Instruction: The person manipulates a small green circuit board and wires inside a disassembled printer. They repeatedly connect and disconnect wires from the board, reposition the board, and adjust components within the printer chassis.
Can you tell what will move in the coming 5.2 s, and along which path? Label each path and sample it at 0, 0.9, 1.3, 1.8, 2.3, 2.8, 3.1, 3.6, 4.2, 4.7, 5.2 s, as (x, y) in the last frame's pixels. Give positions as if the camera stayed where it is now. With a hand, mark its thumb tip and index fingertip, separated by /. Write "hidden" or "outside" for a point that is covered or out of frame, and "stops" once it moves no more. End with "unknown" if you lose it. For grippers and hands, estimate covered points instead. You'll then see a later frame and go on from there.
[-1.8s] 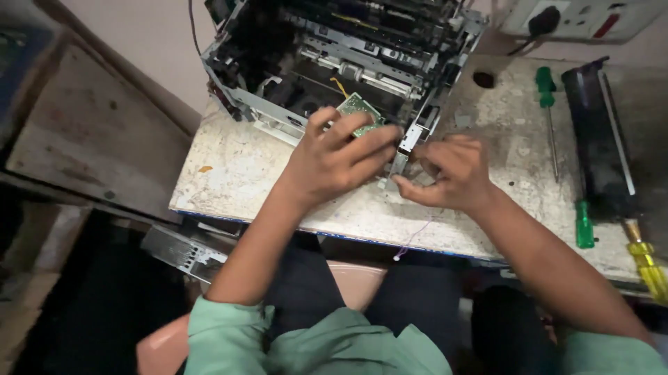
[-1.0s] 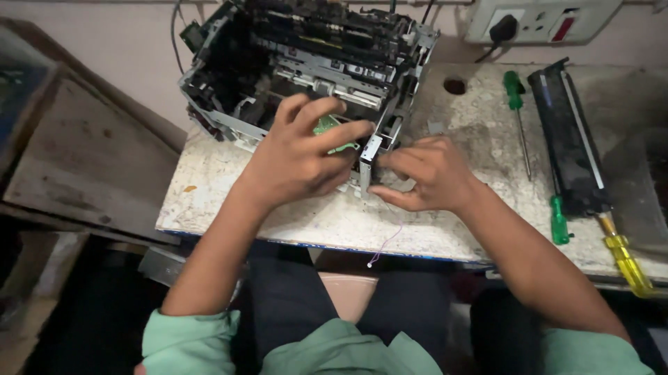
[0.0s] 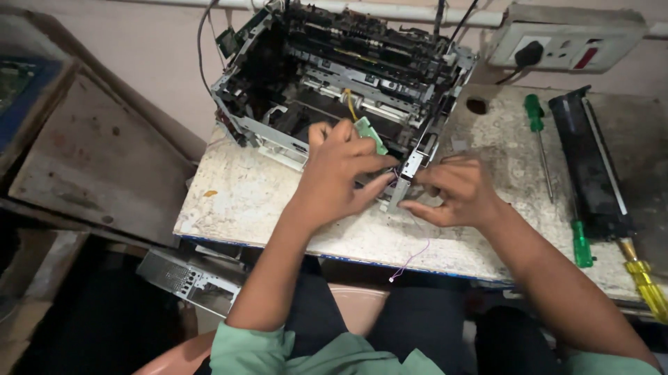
disassembled printer chassis: (347, 92) (347, 92) (347, 92) (365, 96) (370, 100) (382, 121) stops
small green circuit board: (367, 138) (371, 155) stops
purple wire with white connector: (423, 242) (433, 246) (432, 246) (432, 248) (409, 256) (405, 259) (416, 204) (418, 198) (373, 190) (379, 192) (381, 191)
left hand: (393, 182)/(395, 164) (376, 198)/(379, 189) (398, 198)/(395, 179) (385, 181)/(390, 173) (368, 178)/(364, 177) (363, 189)/(352, 190) (364, 188)/(355, 192) (365, 189)/(356, 194) (370, 191)/(359, 192) (386, 204)/(354, 178) (397, 196)/(375, 177)
right hand: (404, 204)/(421, 182) (408, 204)/(423, 184) (422, 186)/(423, 183) (413, 200)/(418, 186) (400, 202)/(408, 197) (401, 235)/(416, 220) (409, 210)/(402, 206) (413, 217)/(420, 190) (432, 199)/(423, 197) (430, 198)/(424, 195) (426, 199)/(420, 194)

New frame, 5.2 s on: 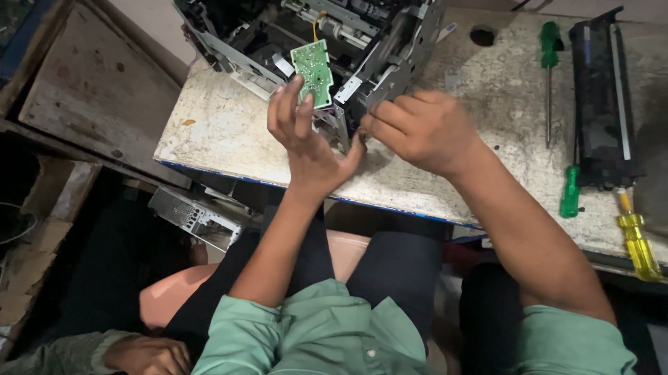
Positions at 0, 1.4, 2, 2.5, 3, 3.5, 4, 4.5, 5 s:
small green circuit board: (312, 74) (313, 70) (315, 70) (316, 70) (315, 70) (314, 69) (313, 68) (311, 67) (289, 55)
purple wire with white connector: (330, 115) (325, 109) (316, 112) (319, 114) (358, 126) (350, 108) (346, 111) (326, 102) (316, 87)
left hand: (357, 127)/(313, 93) (353, 121)/(320, 99) (353, 121)/(309, 85) (359, 119)/(308, 88) (357, 122)/(306, 89) (356, 119)/(304, 90) (352, 120)/(303, 88) (344, 129)/(294, 88) (333, 110)/(328, 97)
right hand: (379, 126)/(372, 119) (366, 106)/(368, 102) (363, 102)/(374, 95) (356, 120)/(370, 110) (371, 138)/(374, 129) (374, 117)/(377, 114) (369, 125)/(375, 118) (358, 115)/(363, 103) (359, 114)/(368, 102)

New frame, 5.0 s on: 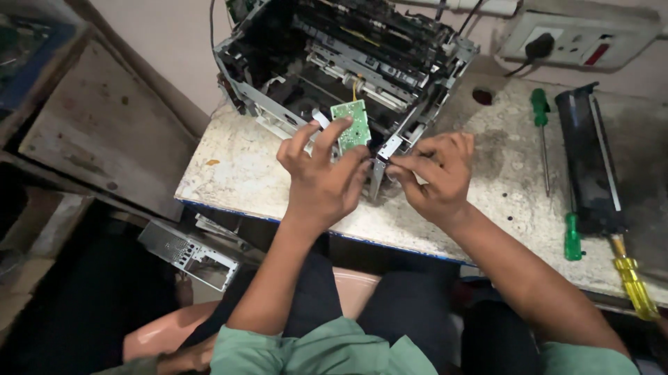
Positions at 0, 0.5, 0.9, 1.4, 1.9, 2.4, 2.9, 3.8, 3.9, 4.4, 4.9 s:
disassembled printer chassis: (347, 75) (347, 75) (347, 75) (347, 75) (347, 75) (347, 75) (347, 75) (355, 81) (356, 79) (350, 81) (349, 88)
small green circuit board: (351, 126) (332, 140) stops
purple wire with white connector: (382, 158) (356, 168) stops
left hand: (364, 165)/(362, 154) (343, 183)/(337, 175) (332, 170)/(337, 167) (325, 165)/(326, 155) (363, 195)/(340, 160) (358, 183)/(350, 170) (332, 185)/(311, 160) (330, 154)/(316, 122) (333, 150)/(323, 120) (330, 153)/(330, 127) (337, 171)/(339, 153)
right hand: (387, 169)/(397, 159) (372, 181)/(406, 144) (374, 178)/(409, 143) (377, 176)/(405, 133) (382, 178)/(409, 134) (378, 174)/(408, 135) (394, 173)/(424, 135) (414, 157)/(447, 132) (414, 159)/(448, 133) (426, 156)/(452, 125) (449, 149)/(477, 98)

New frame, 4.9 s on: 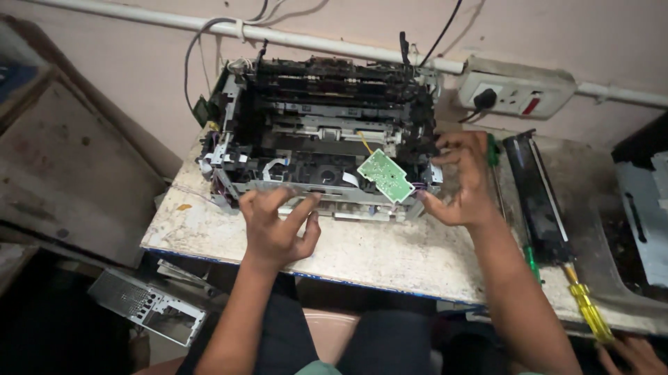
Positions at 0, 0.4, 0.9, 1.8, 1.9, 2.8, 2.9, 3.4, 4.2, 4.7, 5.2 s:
small green circuit board: (386, 175) (386, 175) (387, 176) (378, 161) (375, 140) (383, 181) (382, 183) (382, 172) (386, 177) stops
purple wire with white connector: (420, 190) (420, 190) (420, 190) (426, 206) (436, 210) (395, 188) stops
left hand: (314, 214)/(316, 196) (353, 179)/(382, 140) (354, 187)/(388, 154) (358, 166)/(379, 144) (358, 151)/(371, 127) (369, 176)/(379, 160) (371, 172)/(377, 155) (373, 196)/(368, 156) (362, 195)/(369, 158) (336, 123)/(328, 91) (333, 123)/(295, 73)
right hand: (420, 190)/(441, 143) (411, 208)/(422, 166) (409, 207)/(419, 185) (418, 211)/(424, 200) (417, 220)/(431, 213) (401, 188)/(400, 189) (404, 188)/(401, 192) (405, 184)/(401, 180) (405, 208)/(410, 182) (599, 175)/(522, 122) (471, 169)/(565, 147)

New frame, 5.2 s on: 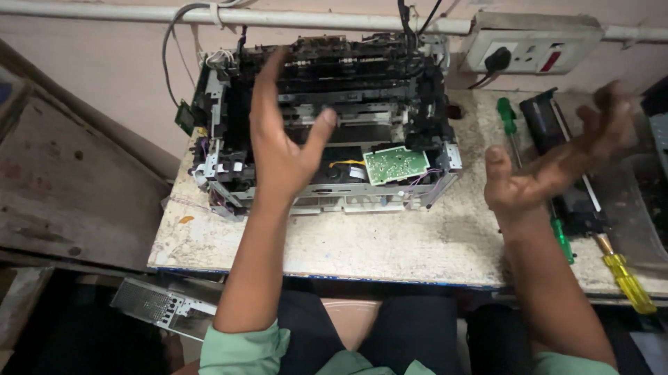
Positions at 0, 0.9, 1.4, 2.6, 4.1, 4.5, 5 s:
small green circuit board: (396, 165) (396, 164) (398, 164) (399, 169) (391, 139) (416, 157) (416, 157)
purple wire with white connector: (420, 181) (420, 181) (420, 181) (418, 195) (402, 181) stops
left hand: (332, 110)/(282, 57) (369, 189)/(368, 148) (370, 189)/(369, 145) (367, 191)/(365, 153) (378, 163)/(362, 147) (383, 177)/(391, 175) (383, 176)/(393, 175)
right hand: (492, 142)/(607, 109) (411, 190)/(416, 160) (416, 182)/(413, 168) (427, 190)/(427, 177) (433, 226)/(425, 181) (425, 203)/(431, 162) (421, 177)/(460, 184)

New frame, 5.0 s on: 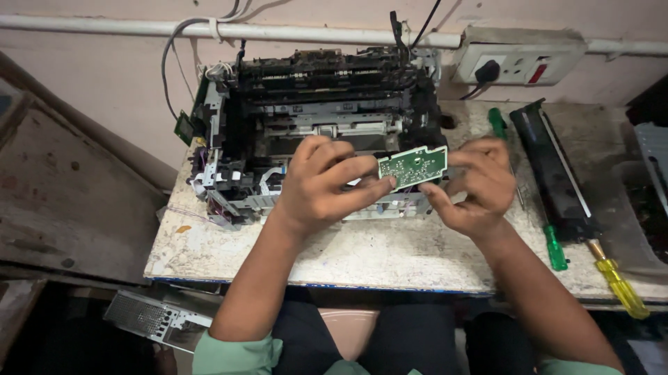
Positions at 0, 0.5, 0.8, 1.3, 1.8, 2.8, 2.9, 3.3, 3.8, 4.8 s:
small green circuit board: (412, 167) (407, 166) (397, 168) (394, 171) (395, 170) (400, 172) (399, 172) (400, 171) stops
left hand: (380, 185)/(390, 184) (381, 179)/(387, 179) (367, 186)/(372, 178) (362, 187)/(368, 177) (366, 191)/(370, 175) (378, 193)/(373, 176) (377, 193)/(370, 176) (379, 194)/(370, 172) (375, 189)/(372, 169) (378, 179)/(371, 164)
right hand: (416, 186)/(454, 192) (416, 183)/(435, 151) (415, 187)/(422, 170) (412, 205)/(419, 173) (415, 187)/(420, 177) (420, 187)/(429, 184) (420, 184)/(427, 181) (425, 191)/(431, 183) (430, 189)/(434, 187) (432, 190)/(444, 187)

